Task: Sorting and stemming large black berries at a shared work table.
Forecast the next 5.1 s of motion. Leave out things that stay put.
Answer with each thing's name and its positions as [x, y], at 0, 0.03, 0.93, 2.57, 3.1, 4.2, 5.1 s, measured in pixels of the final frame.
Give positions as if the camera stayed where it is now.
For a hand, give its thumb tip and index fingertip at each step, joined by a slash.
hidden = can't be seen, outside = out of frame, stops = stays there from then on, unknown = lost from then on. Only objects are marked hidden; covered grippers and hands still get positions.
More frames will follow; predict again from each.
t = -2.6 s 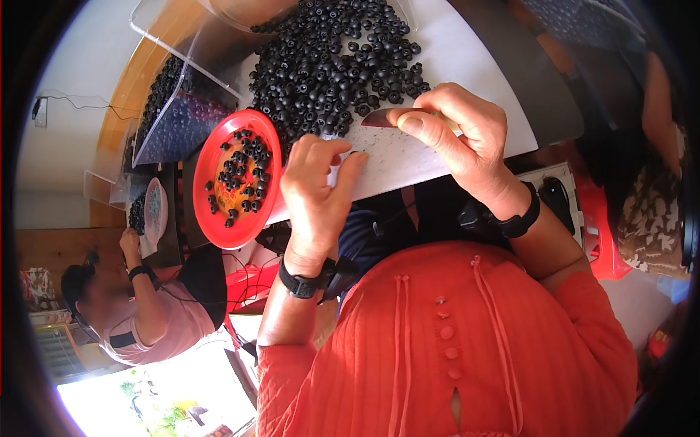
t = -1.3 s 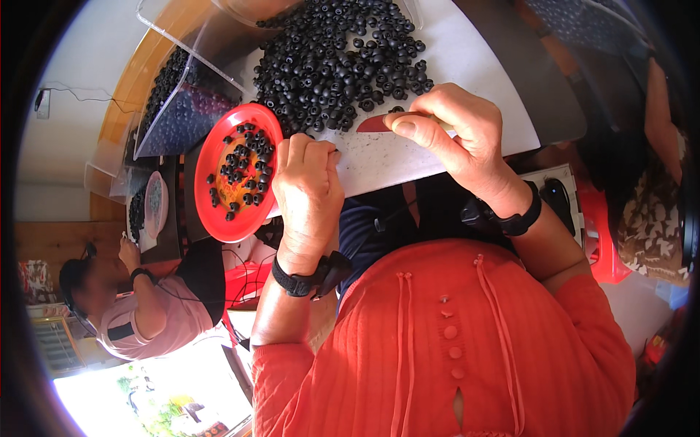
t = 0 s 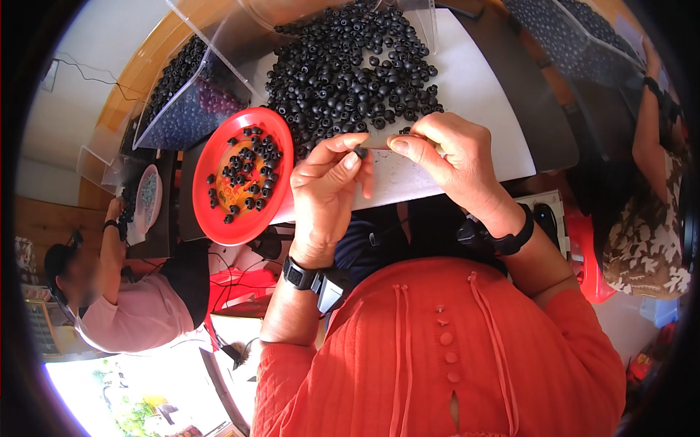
small paring knife: [382, 141] [382, 141] [380, 145] [422, 117] [381, 132] [372, 144] [374, 138]
black berry: hidden hidden hidden [399, 127] [353, 151] stops
left hand: [351, 154]/[361, 136] [351, 154]/[361, 136] [353, 158]/[363, 135] [388, 135]/[395, 125] [348, 155]/[354, 139] stops
right hand: [392, 143]/[422, 146] [392, 143]/[422, 146] [394, 145]/[420, 147] [436, 119]/[439, 124] [393, 134]/[419, 143] [385, 141]/[411, 147] [383, 139]/[417, 147]

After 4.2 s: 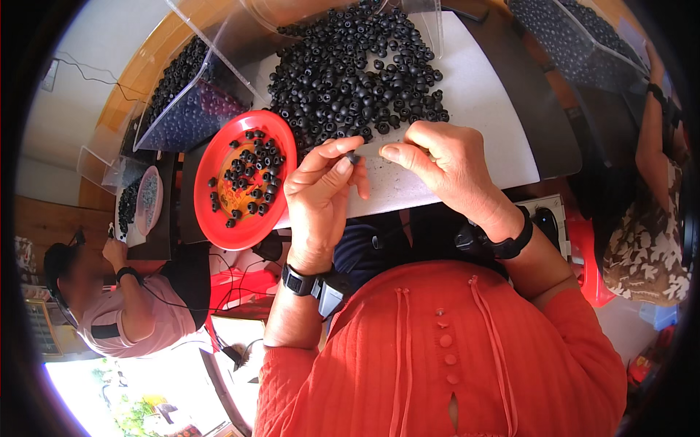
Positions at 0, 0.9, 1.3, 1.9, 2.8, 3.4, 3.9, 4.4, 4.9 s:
small paring knife: [376, 150] [378, 144] [389, 134] [389, 132] [405, 144] [375, 145] [382, 143] [382, 146] [381, 151]
black berry: [352, 157] [352, 155] [287, 160] hidden hidden hidden hidden hidden hidden
black berry: hidden hidden hidden [361, 140] [356, 162] [357, 153] [359, 151] [360, 154] [359, 158]
left hand: [345, 159]/[352, 137] [348, 160]/[357, 139] [287, 165]/[290, 142] [359, 151]/[359, 140] [353, 171]/[354, 158] [351, 154]/[358, 135] [349, 156]/[358, 137] [353, 159]/[362, 139] [356, 162]/[363, 139]
right hand: [389, 147]/[415, 153] [388, 145]/[421, 154] [400, 135]/[424, 146] [404, 134]/[422, 143] [424, 145]/[427, 147] [386, 146]/[417, 151] [393, 143]/[430, 152] [393, 143]/[430, 154] [391, 148]/[431, 157]

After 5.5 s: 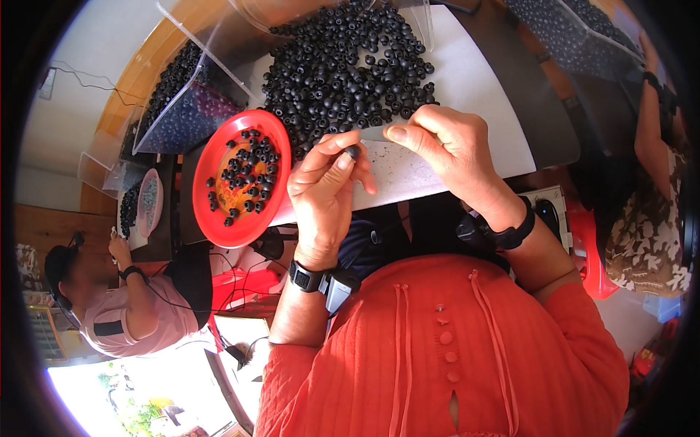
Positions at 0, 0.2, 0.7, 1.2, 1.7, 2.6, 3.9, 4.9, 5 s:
small paring knife: [377, 133] [373, 141] [383, 133] [382, 133] [379, 137] [377, 139] [375, 149] [387, 133] [388, 133]
black berry: hidden hidden [316, 152] [325, 149] [354, 149] [353, 148] [352, 151] hidden hidden
left hand: [346, 156]/[354, 133] [343, 157]/[348, 133] [274, 163]/[276, 146] [317, 156]/[321, 143] [353, 161]/[355, 143] [344, 152]/[351, 130] [352, 155]/[360, 136] [338, 134]/[332, 130] [337, 137]/[335, 130]
right hand: [389, 133]/[427, 144] [386, 135]/[425, 146] [396, 129]/[421, 140] [394, 131]/[418, 138] [387, 137]/[424, 145] [392, 135]/[417, 139] [391, 143]/[416, 145] [401, 130]/[418, 135] [403, 130]/[418, 135]

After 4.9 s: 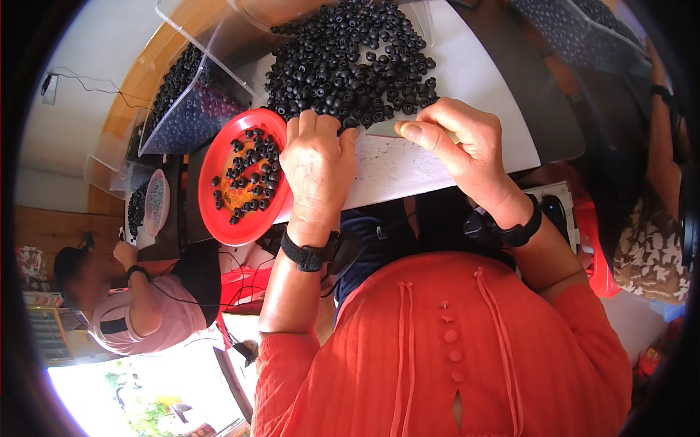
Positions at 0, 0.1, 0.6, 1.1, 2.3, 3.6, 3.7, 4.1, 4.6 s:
black berry: [349, 125] [350, 125] [347, 133] [350, 146] [357, 139] [357, 145] stops
left hand: [341, 131]/[336, 127] [341, 135]/[339, 128] [342, 141]/[343, 128] [348, 153]/[348, 143] [346, 145]/[357, 125] [355, 152]/[362, 128] stops
right hand: [403, 127]/[420, 131] [405, 127]/[420, 132] [400, 132]/[419, 133] [401, 130]/[420, 132] [393, 128]/[419, 132] [390, 136]/[424, 143] [390, 132]/[423, 139] [395, 133]/[419, 135] [393, 126]/[423, 137]

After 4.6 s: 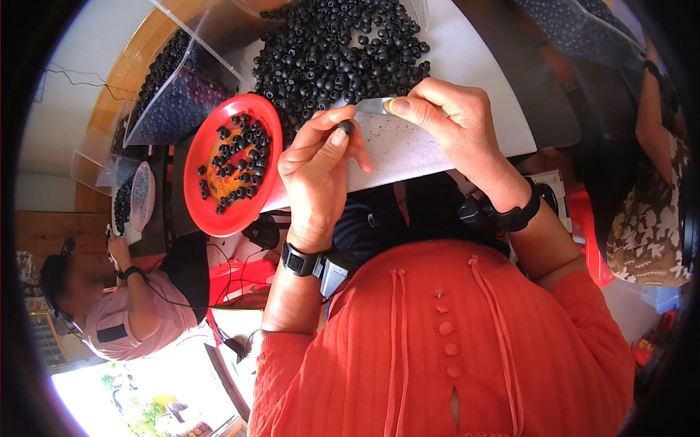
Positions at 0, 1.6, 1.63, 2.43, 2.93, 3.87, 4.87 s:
small paring knife: [377, 106] [392, 116] [398, 117] [382, 82] [378, 95] [372, 107] [365, 118]
black berry: hidden [343, 116] [344, 116] [355, 125] [354, 115] [347, 121] [343, 126]
right hand: [387, 108]/[418, 120] [410, 115]/[417, 118] [415, 115]/[422, 118] [397, 82]/[413, 89] [390, 94]/[422, 103] [382, 108]/[395, 109] [371, 121]/[410, 124]

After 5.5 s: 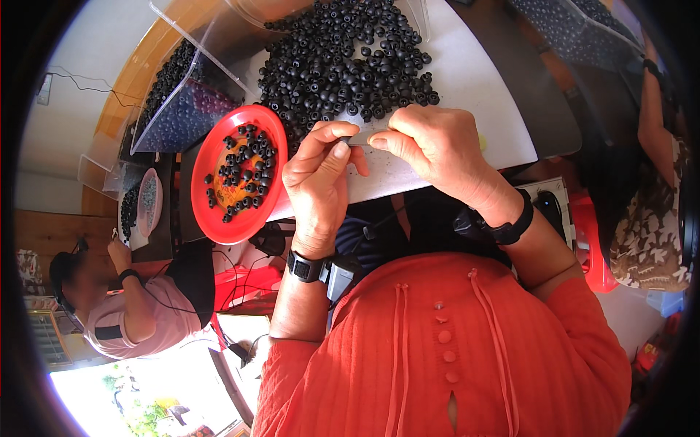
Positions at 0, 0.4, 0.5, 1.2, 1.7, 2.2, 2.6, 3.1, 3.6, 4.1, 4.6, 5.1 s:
small paring knife: [365, 138] [367, 133] [368, 133] [367, 135] [369, 130] [369, 133] [367, 133] [371, 128] [399, 105] [394, 107] [387, 127] [389, 106]
black berry: hidden hidden hidden hidden hidden hidden hidden hidden hidden [360, 116] [341, 132] [361, 130]
left hand: [343, 144]/[350, 125] [346, 145]/[351, 121] [347, 145]/[352, 122] [344, 146]/[349, 125] [345, 144]/[351, 121] [346, 143]/[352, 122] [347, 144]/[352, 123] [347, 144]/[352, 123] [267, 151]/[264, 135] [356, 123]/[356, 118] [338, 139]/[339, 127] [355, 138]/[361, 123]
right hand: [376, 138]/[403, 136] [375, 135]/[413, 138] [375, 135]/[413, 138] [377, 139]/[409, 138] [376, 134]/[414, 135] [375, 134]/[413, 136] [376, 136]/[413, 137] [380, 131]/[409, 131] [412, 109]/[423, 111] [408, 109]/[424, 112] [400, 123]/[411, 124] [403, 108]/[417, 107]

